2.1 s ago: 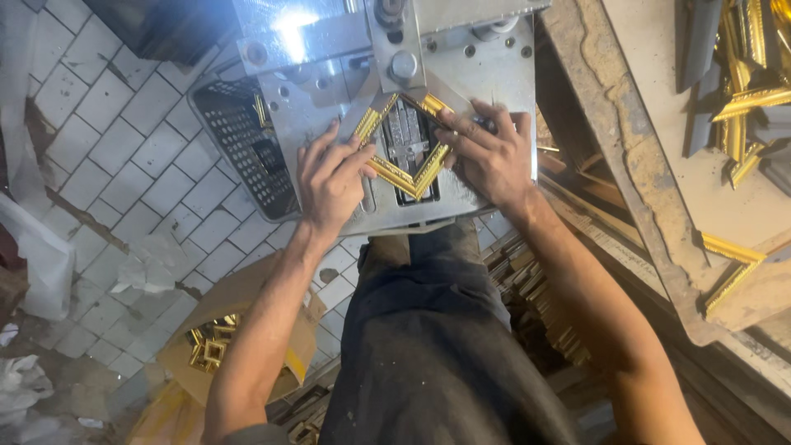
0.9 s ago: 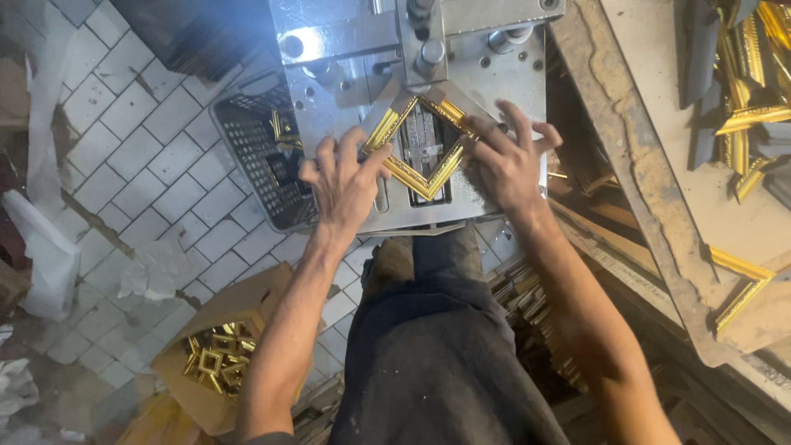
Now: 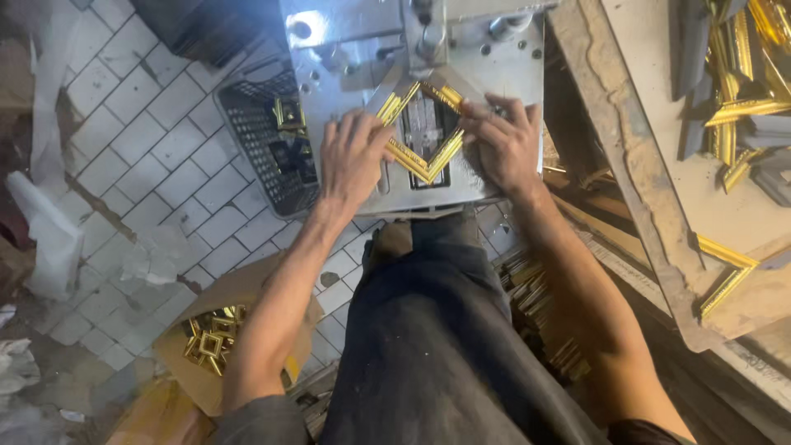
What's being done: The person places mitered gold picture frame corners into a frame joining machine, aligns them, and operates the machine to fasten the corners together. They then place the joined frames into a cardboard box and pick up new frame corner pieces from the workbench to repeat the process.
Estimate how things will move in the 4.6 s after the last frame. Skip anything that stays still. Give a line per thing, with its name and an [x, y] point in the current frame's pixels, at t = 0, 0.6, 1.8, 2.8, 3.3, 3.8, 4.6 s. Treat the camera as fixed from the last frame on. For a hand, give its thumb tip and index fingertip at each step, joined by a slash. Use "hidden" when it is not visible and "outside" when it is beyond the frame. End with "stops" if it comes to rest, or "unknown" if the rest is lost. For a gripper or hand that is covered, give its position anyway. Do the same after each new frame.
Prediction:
gold molding strip: hidden hidden [454, 188] [397, 142] [402, 99] stops
gold molding strip: hidden hidden hidden [779, 133] [464, 125] [454, 89] [459, 88]
left hand: [385, 147]/[393, 128] [297, 191]/[269, 161] [420, 168]/[448, 161] [385, 167]/[377, 153] [397, 122]/[385, 108] [393, 122]/[385, 106] [395, 128]/[384, 110]
right hand: [470, 131]/[468, 125] [491, 133]/[493, 120] [467, 201]/[466, 186] [761, 183]/[766, 165] [481, 154]/[481, 144] [466, 114]/[463, 106] [470, 113]/[463, 109]

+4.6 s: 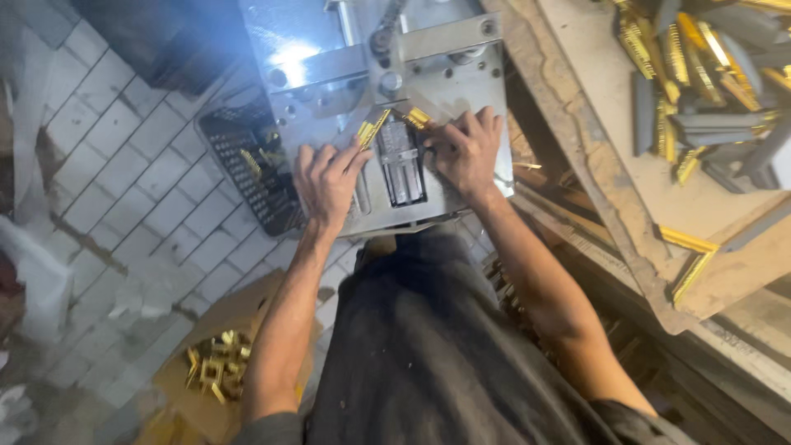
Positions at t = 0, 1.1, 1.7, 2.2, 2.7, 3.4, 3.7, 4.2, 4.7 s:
gold molding strip: [370, 131] [382, 175] stops
gold molding strip: [421, 120] [420, 193] stops
gold molding strip: hidden hidden [370, 203] [361, 152] [369, 123] stops
gold molding strip: hidden hidden hidden [405, 128] [443, 141] [433, 132] [425, 122] stops
left hand: [368, 156]/[357, 140] [487, 190]/[508, 161] [374, 214]/[367, 198] [345, 191]/[338, 177] [364, 158]/[361, 144] [370, 147]/[363, 135] [369, 147]/[362, 135] [369, 156]/[360, 139] [376, 168]/[370, 154]
right hand: [437, 136]/[430, 133] [506, 182]/[509, 173] [667, 134]/[663, 122] [423, 159]/[420, 141] [464, 159]/[452, 151] [459, 156]/[453, 153] [437, 144]/[441, 132] [433, 137]/[427, 136] [432, 148]/[428, 142]

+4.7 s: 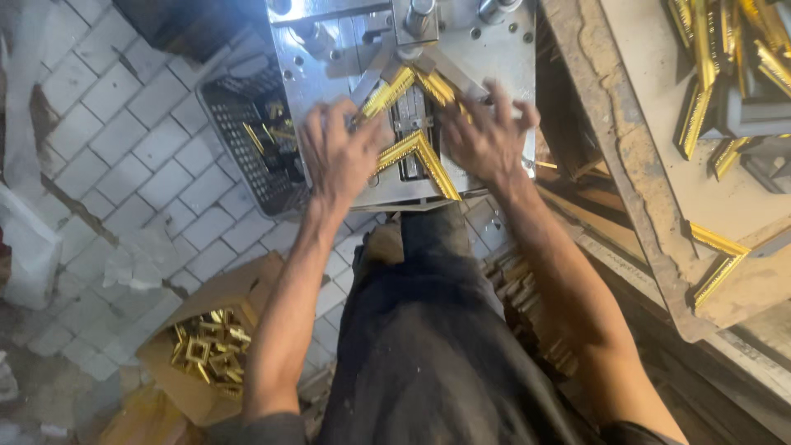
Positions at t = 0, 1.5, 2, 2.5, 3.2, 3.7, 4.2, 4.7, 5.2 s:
small square gold frame: hidden [415, 150] [422, 160] [416, 127] [320, 198] hidden hidden hidden hidden
gold molding strip: hidden hidden hidden hidden hidden hidden [607, 147] [354, 136] [395, 187]
left hand: [389, 139]/[384, 123] [371, 144]/[389, 130] [411, 201]/[405, 171] [373, 141]/[381, 127] [326, 228]/[315, 221] [270, 173]/[244, 153] [434, 197]/[410, 144] [362, 150]/[367, 136] [389, 184]/[391, 168]
right hand: [450, 124]/[447, 116] [413, 158]/[414, 134] [447, 147]/[453, 139] [452, 137]/[446, 118] [470, 93]/[471, 62] [609, 117]/[624, 110] [605, 172]/[616, 162] [716, 193]/[737, 196] [706, 260]/[725, 266]

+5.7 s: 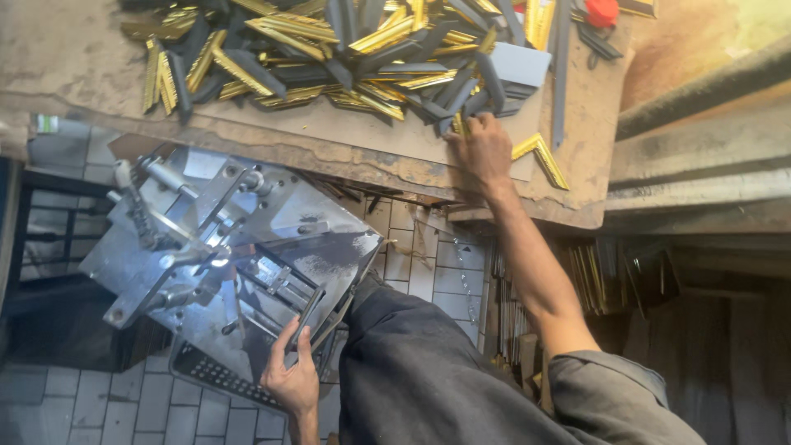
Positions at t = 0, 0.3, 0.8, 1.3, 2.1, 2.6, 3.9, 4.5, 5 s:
gold molding strip: [304, 316] [282, 343] [258, 306] [236, 282] [247, 287] [282, 333] stops
gold molding strip: hidden [495, 143] [310, 262] [251, 252] [257, 263] [279, 289] stops
gold molding strip: hidden hidden hidden hidden hidden [451, 104] [244, 311] [239, 279] [242, 280]
gold molding strip: hidden hidden hidden hidden hidden hidden [251, 258] [306, 242] [285, 240]
left hand: [304, 329]/[293, 322] [279, 353]/[260, 347] [269, 329]/[256, 322] [257, 294]/[239, 291] [264, 300]/[249, 307] [275, 311]/[257, 317] [254, 347]/[235, 339] [256, 293]/[235, 288] [256, 294]/[237, 290]
right hand: [446, 131]/[466, 119] [506, 155]/[516, 161] [355, 259]/[342, 251] [290, 244]/[274, 245] [274, 269]/[282, 250] [437, 126]/[434, 107] [288, 268]/[256, 254] [334, 259]/[322, 246] [322, 250]/[304, 239]

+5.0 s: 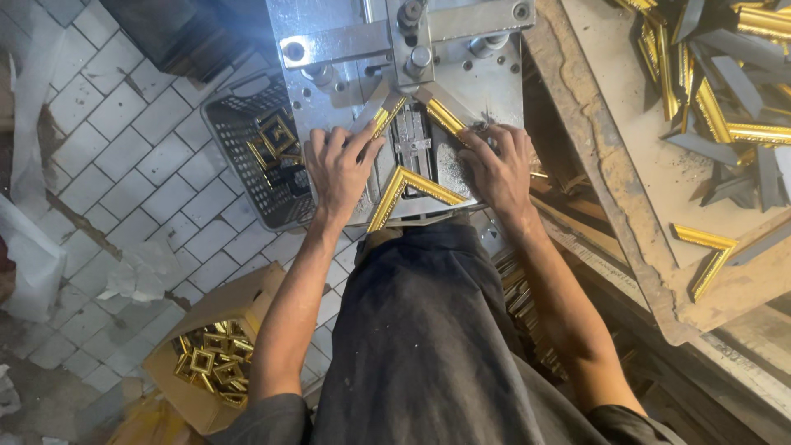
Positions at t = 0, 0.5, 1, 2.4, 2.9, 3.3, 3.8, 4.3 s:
small square gold frame: hidden hidden hidden [412, 144] [409, 182] [413, 140] [413, 148] [412, 152]
left hand: [382, 141]/[374, 124] [381, 143]/[375, 127] [384, 149]/[374, 131] [372, 158]/[382, 145] [379, 184]/[394, 166] [373, 160]/[378, 145] [372, 165]/[379, 148] [371, 165]/[381, 152]
right hand: [465, 158]/[465, 135] [449, 132]/[441, 117] [451, 133]/[442, 119] [449, 155]/[439, 134] [420, 157]/[420, 140] [453, 156]/[454, 143] [446, 160]/[444, 137] [443, 162]/[443, 141]

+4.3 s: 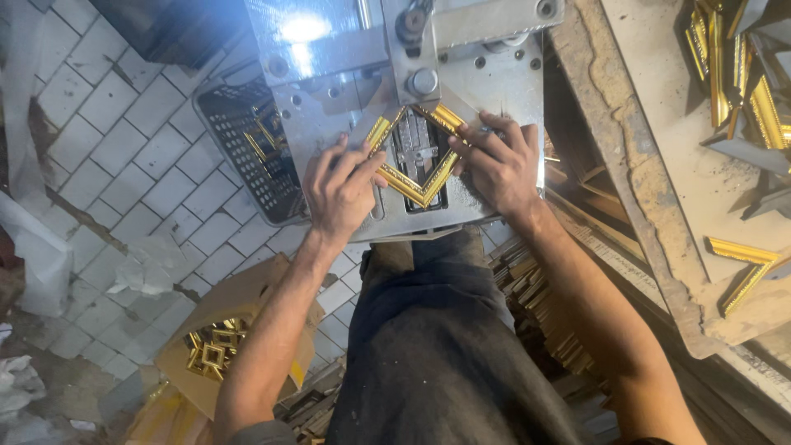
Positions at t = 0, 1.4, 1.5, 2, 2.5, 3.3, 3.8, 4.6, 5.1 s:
gold molding strip: hidden hidden hidden hidden [387, 206] [387, 113] [388, 122] [387, 131] [434, 307]
gold molding strip: hidden hidden hidden [786, 188] [750, 165] [446, 114] [443, 115] [446, 141] [511, 344]
left hand: [371, 170]/[382, 156] [295, 212]/[268, 201] [304, 212]/[277, 200] [483, 231]/[502, 202] [397, 214]/[388, 191] [377, 141]/[373, 122] [385, 152]/[375, 131] [385, 164]/[370, 145] [410, 256]/[422, 275]
right hand: [451, 164]/[452, 141] [733, 117]/[790, 94] [728, 126]/[768, 110] [500, 247]/[505, 230] [719, 161]/[724, 154] [456, 144]/[450, 126] [459, 136]/[448, 118] [446, 150]/[460, 130] [497, 270]/[526, 299]

